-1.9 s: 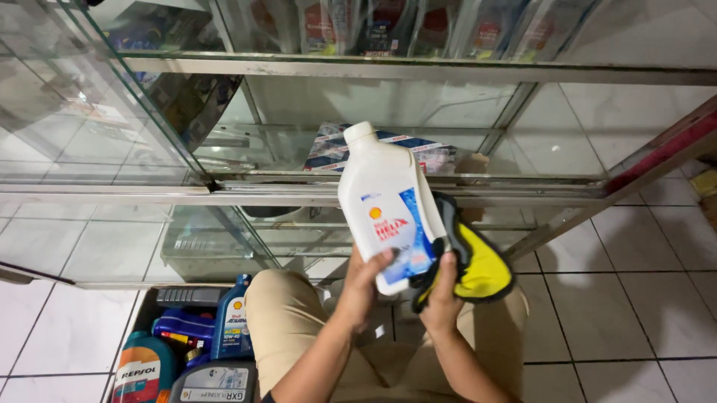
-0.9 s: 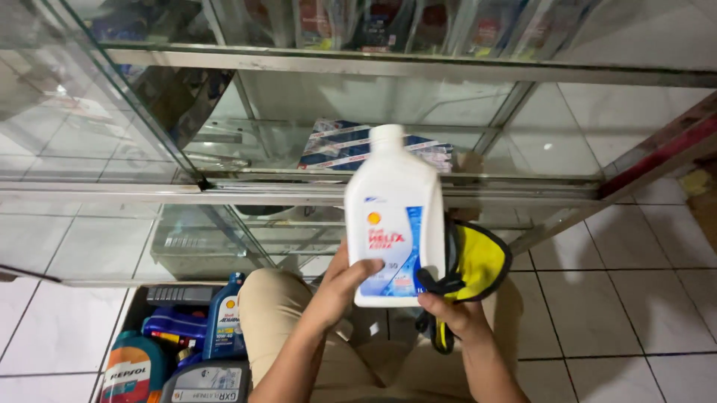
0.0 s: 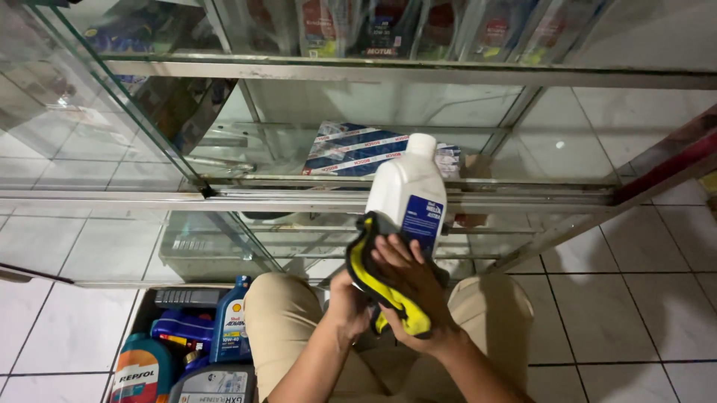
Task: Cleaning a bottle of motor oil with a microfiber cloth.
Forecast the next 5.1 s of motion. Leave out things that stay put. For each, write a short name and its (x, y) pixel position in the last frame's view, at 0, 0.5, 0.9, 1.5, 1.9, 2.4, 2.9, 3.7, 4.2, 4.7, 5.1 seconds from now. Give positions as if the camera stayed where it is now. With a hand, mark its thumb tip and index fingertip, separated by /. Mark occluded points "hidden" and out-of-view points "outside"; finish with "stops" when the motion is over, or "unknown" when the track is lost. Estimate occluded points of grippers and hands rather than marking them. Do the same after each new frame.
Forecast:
white Shell Helix motor oil bottle: (406, 218) (379, 217) (384, 210) (378, 211) (385, 219) (381, 261) (368, 258) (426, 243) (427, 242) (396, 212) (404, 212)
yellow and gray microfiber cloth: (387, 280) (377, 166) (340, 248) (407, 187) (388, 290) (459, 294) (467, 292) (485, 282) (484, 260) (416, 238) (390, 201)
left hand: (362, 268)/(381, 256) (328, 233)/(381, 219) (345, 274)/(343, 255) (336, 232)/(377, 217) (335, 256)/(373, 244) (395, 324)/(407, 279) (433, 325)/(426, 304) (417, 298)/(369, 229) (412, 304)/(402, 259) (384, 272)/(378, 244) (392, 276)/(375, 251)
right hand: (382, 301)/(373, 257) (379, 177)/(362, 147) (340, 289)/(306, 241) (394, 211)/(415, 162) (383, 315)/(388, 276) (434, 318)/(453, 301) (428, 331)/(457, 314) (442, 297)/(435, 275) (451, 259)/(455, 242) (391, 262)/(401, 230) (355, 254)/(355, 217)

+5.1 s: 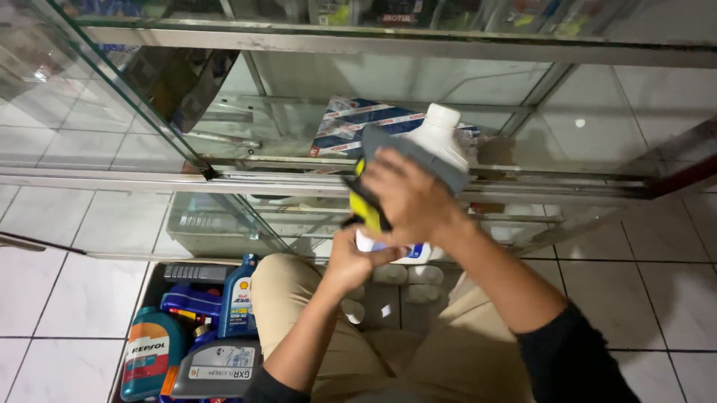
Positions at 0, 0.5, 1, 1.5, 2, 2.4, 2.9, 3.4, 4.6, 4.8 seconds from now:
white Shell Helix motor oil bottle: (412, 188) (401, 191) (400, 188) (400, 183) (398, 183) (388, 183) (396, 182) (387, 164) (384, 164) (389, 161)
yellow and gray microfiber cloth: (398, 177) (391, 156) (434, 125) (463, 150) (411, 96) (404, 133) (435, 180) (385, 195) (424, 168) (412, 225)
left hand: (398, 254)/(381, 229) (398, 246)/(390, 227) (398, 235)/(389, 211) (395, 240)/(386, 199) (395, 237)/(383, 194) (387, 230)/(378, 196) (388, 231)/(381, 203) (373, 220)/(363, 187) (379, 219)/(367, 195) (381, 218)/(369, 200)
right hand: (360, 233)/(360, 194) (350, 204)/(365, 173) (417, 152)/(439, 118) (422, 168)/(432, 167) (396, 87)/(412, 85) (364, 171)/(366, 130) (413, 206)/(426, 168) (373, 233)/(359, 195) (404, 199)/(418, 156) (381, 251)/(411, 209)

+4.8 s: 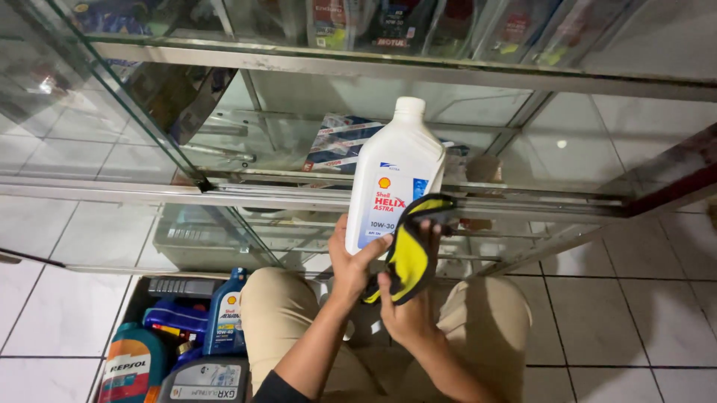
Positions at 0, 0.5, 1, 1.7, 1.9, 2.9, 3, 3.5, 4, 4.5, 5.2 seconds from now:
white Shell Helix motor oil bottle: (392, 185) (380, 183) (388, 187) (390, 190) (390, 187) (401, 222) (395, 234) (400, 242) (382, 245) (373, 246) (362, 242)
yellow and gray microfiber cloth: (414, 246) (414, 180) (414, 157) (411, 194) (422, 176) (494, 247) (494, 247) (477, 290) (492, 261) (427, 232) (452, 272)
left hand: (383, 239)/(372, 221) (386, 247)/(373, 210) (397, 242)/(381, 221) (390, 249)/(380, 219) (393, 247)/(381, 222) (396, 260)/(388, 227) (381, 256)/(376, 219) (384, 261)/(375, 232) (379, 271)/(365, 244) (385, 283)/(375, 249) (352, 265)/(342, 233)
right hand: (384, 271)/(413, 231) (388, 200)/(386, 158) (384, 174)/(379, 134) (388, 220)/(376, 184) (404, 194)/(410, 158) (476, 261)/(471, 242) (471, 257)/(465, 239) (428, 296)/(430, 284) (478, 263)/(490, 244) (400, 257)/(414, 223) (419, 289)/(436, 268)

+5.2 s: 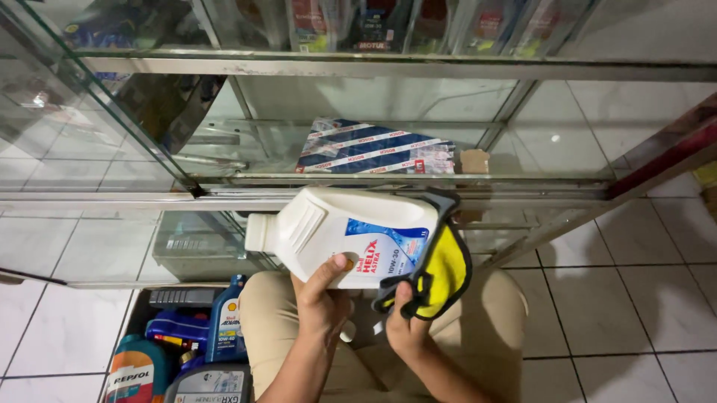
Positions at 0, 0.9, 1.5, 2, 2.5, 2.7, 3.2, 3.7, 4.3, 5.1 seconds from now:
white Shell Helix motor oil bottle: (347, 237) (365, 241) (388, 205) (393, 199) (393, 192) (391, 197) (389, 197) (386, 192) (389, 188) (409, 209)
yellow and gray microfiber cloth: (439, 263) (438, 279) (471, 255) (455, 226) (386, 194) (383, 152) (379, 141) (424, 151) (423, 131) (466, 259)
left hand: (339, 260)/(328, 230) (351, 238)/(346, 203) (414, 269)/(400, 241) (397, 252)/(377, 220) (385, 246)/(371, 218) (392, 244)/(372, 214) (389, 240)/(361, 223) (393, 236)/(367, 219) (396, 239)/(368, 212) (406, 265)/(394, 247)
right hand: (407, 282)/(423, 260) (412, 304)/(408, 247) (458, 262)/(457, 255) (440, 256)/(451, 228) (349, 230)/(343, 200) (345, 170)/(362, 154) (354, 142)/(383, 131) (423, 161)/(436, 135) (430, 125)/(426, 142) (445, 287)/(469, 258)

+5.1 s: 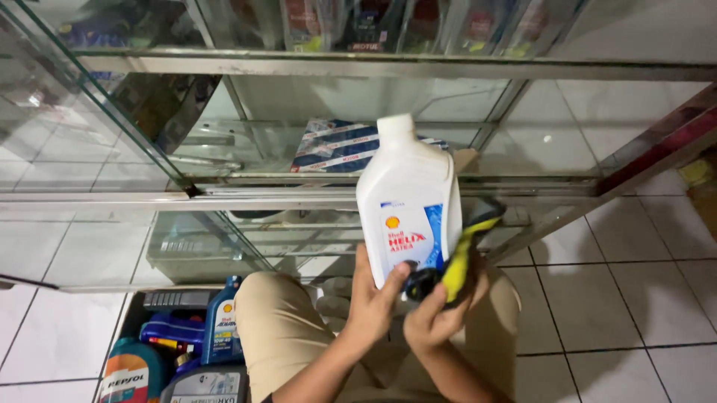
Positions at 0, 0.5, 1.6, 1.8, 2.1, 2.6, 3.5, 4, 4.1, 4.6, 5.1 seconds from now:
white Shell Helix motor oil bottle: (406, 207) (397, 209) (402, 209) (388, 211) (389, 222) (384, 245) (379, 251) (366, 250) (355, 239) (368, 249) (355, 261)
yellow and gray microfiber cloth: (462, 255) (460, 230) (456, 254) (458, 259) (477, 233) (479, 220) (411, 220) (425, 184) (432, 192) (411, 239) (423, 242)
left hand: (403, 263)/(391, 245) (392, 262)/(383, 249) (379, 253)/(372, 239) (389, 257)/(382, 243) (393, 265)/(370, 236) (352, 268)/(339, 228) (371, 283)/(360, 246) (347, 281)/(334, 238) (333, 279)/(333, 244) (364, 273)/(357, 237) (343, 280)/(328, 227)
right hand: (442, 283)/(464, 254) (460, 240)/(453, 235) (444, 275)/(435, 268) (439, 283)/(426, 266) (458, 255)/(446, 247) (464, 243)/(456, 242) (392, 231)/(396, 198) (430, 183)/(419, 195) (442, 204)/(425, 217) (377, 279)/(388, 242) (418, 252)/(411, 239)

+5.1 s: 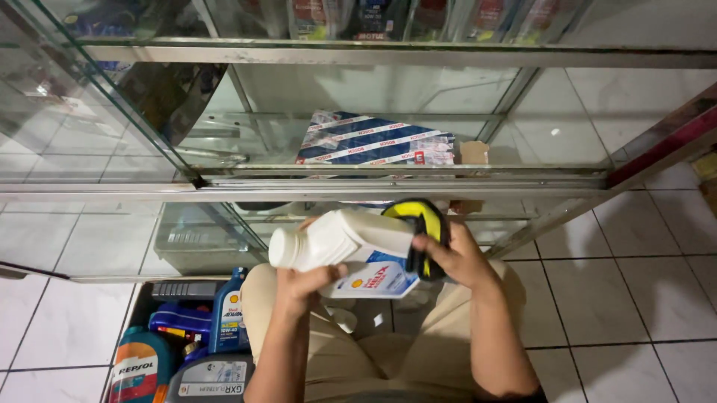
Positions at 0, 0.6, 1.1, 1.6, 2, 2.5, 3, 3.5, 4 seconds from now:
white Shell Helix motor oil bottle: (353, 252) (382, 212) (379, 200) (374, 183) (376, 196) (379, 190) (377, 189) (366, 188) (368, 186)
yellow and gray microfiber cloth: (421, 233) (449, 241) (488, 217) (367, 188) (366, 160) (365, 120) (406, 212) (400, 225) (393, 166)
left hand: (340, 270)/(325, 218) (400, 267)/(399, 245) (375, 244)/(370, 217) (366, 236)/(368, 214) (382, 243)/(370, 213) (380, 239)/(375, 205) (379, 236)/(368, 203) (366, 218)/(365, 200) (360, 210)/(359, 194)
right hand: (417, 242)/(410, 230) (448, 233)/(441, 237) (502, 233)/(504, 220) (350, 219)/(334, 184) (327, 194)/(320, 172) (356, 104)/(367, 105) (400, 234)/(405, 192) (391, 251)/(388, 209) (399, 183)/(402, 130)

